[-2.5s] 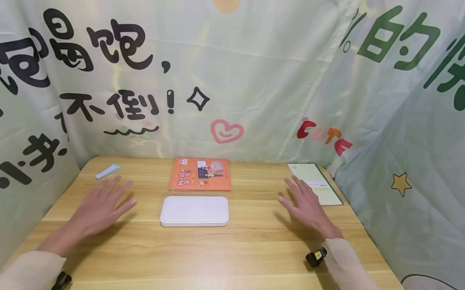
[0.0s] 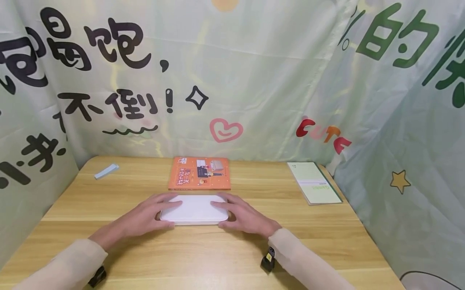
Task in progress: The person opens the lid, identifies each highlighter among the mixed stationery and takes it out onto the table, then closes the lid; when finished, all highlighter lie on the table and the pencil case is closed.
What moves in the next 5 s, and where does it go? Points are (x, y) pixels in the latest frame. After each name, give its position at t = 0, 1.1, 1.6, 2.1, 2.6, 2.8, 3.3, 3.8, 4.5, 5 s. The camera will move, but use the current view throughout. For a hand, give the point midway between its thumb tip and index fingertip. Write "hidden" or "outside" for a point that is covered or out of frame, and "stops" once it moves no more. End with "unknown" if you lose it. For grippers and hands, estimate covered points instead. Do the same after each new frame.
white pencil case: (194, 209) (194, 210) (194, 209) (194, 206) (195, 203) (196, 202) stops
left hand: (180, 215) (176, 199) (175, 195) (167, 203) (175, 208) stops
right hand: (218, 215) (228, 210) (225, 212) (225, 204) (225, 202) (226, 200) (217, 207) (202, 221) (204, 222) (209, 214)

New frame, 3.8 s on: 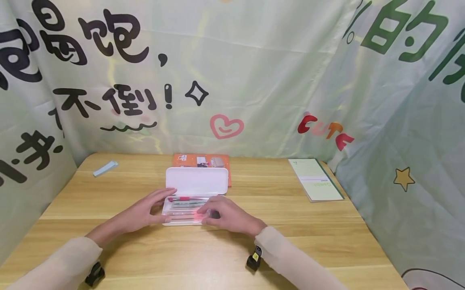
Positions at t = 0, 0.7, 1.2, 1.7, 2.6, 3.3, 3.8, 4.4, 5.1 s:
orange-pink highlighter: (187, 213) (188, 213) (191, 212) (234, 191) (255, 192) stops
right hand: (202, 220) (204, 220) (209, 213) (248, 193) (270, 194) (270, 192) (270, 192) (270, 192) (223, 205)

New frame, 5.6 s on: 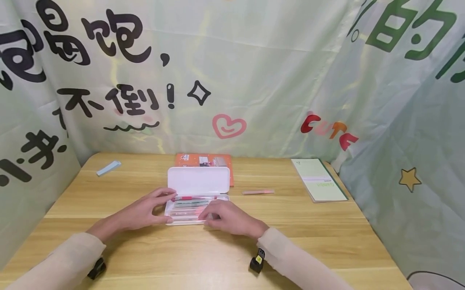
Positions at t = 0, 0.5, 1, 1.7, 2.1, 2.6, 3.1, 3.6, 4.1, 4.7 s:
orange-pink highlighter: (189, 213) (189, 213) (189, 213) (200, 208) (235, 195) (260, 197) (260, 201) stops
right hand: (205, 223) (207, 223) (205, 221) (214, 209) (249, 197) (271, 199) stops

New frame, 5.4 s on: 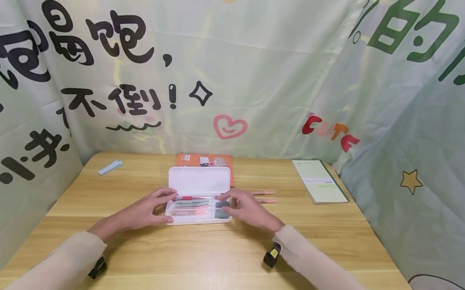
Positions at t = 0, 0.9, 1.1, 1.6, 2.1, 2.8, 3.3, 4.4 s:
orange-pink highlighter: (190, 213) (191, 218) (191, 218) (194, 214) (234, 199) (263, 207) stops
right hand: (224, 207) (205, 221) (206, 221) (210, 214) (248, 201) (278, 208) (277, 211) (276, 212)

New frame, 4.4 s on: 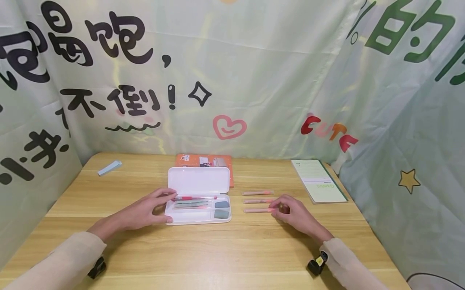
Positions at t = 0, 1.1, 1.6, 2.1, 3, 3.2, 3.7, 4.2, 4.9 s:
gray-green highlighter: (192, 205) (192, 205) (192, 205) (192, 205) (181, 213) (181, 213) (181, 212) (184, 212) (212, 195)
right hand: (275, 211) (225, 202) (211, 207) (209, 204) (206, 205) (203, 207) (197, 216) (199, 216) (226, 196)

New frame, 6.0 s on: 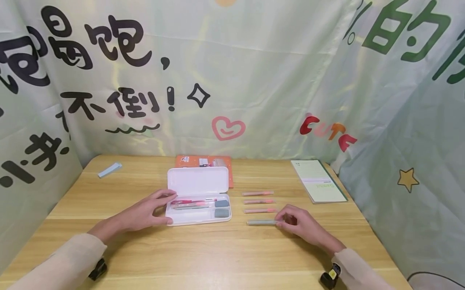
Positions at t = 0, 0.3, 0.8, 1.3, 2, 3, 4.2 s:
right hand: (281, 224) (280, 224) (278, 225) (278, 217) (228, 199) (210, 205) (207, 205)

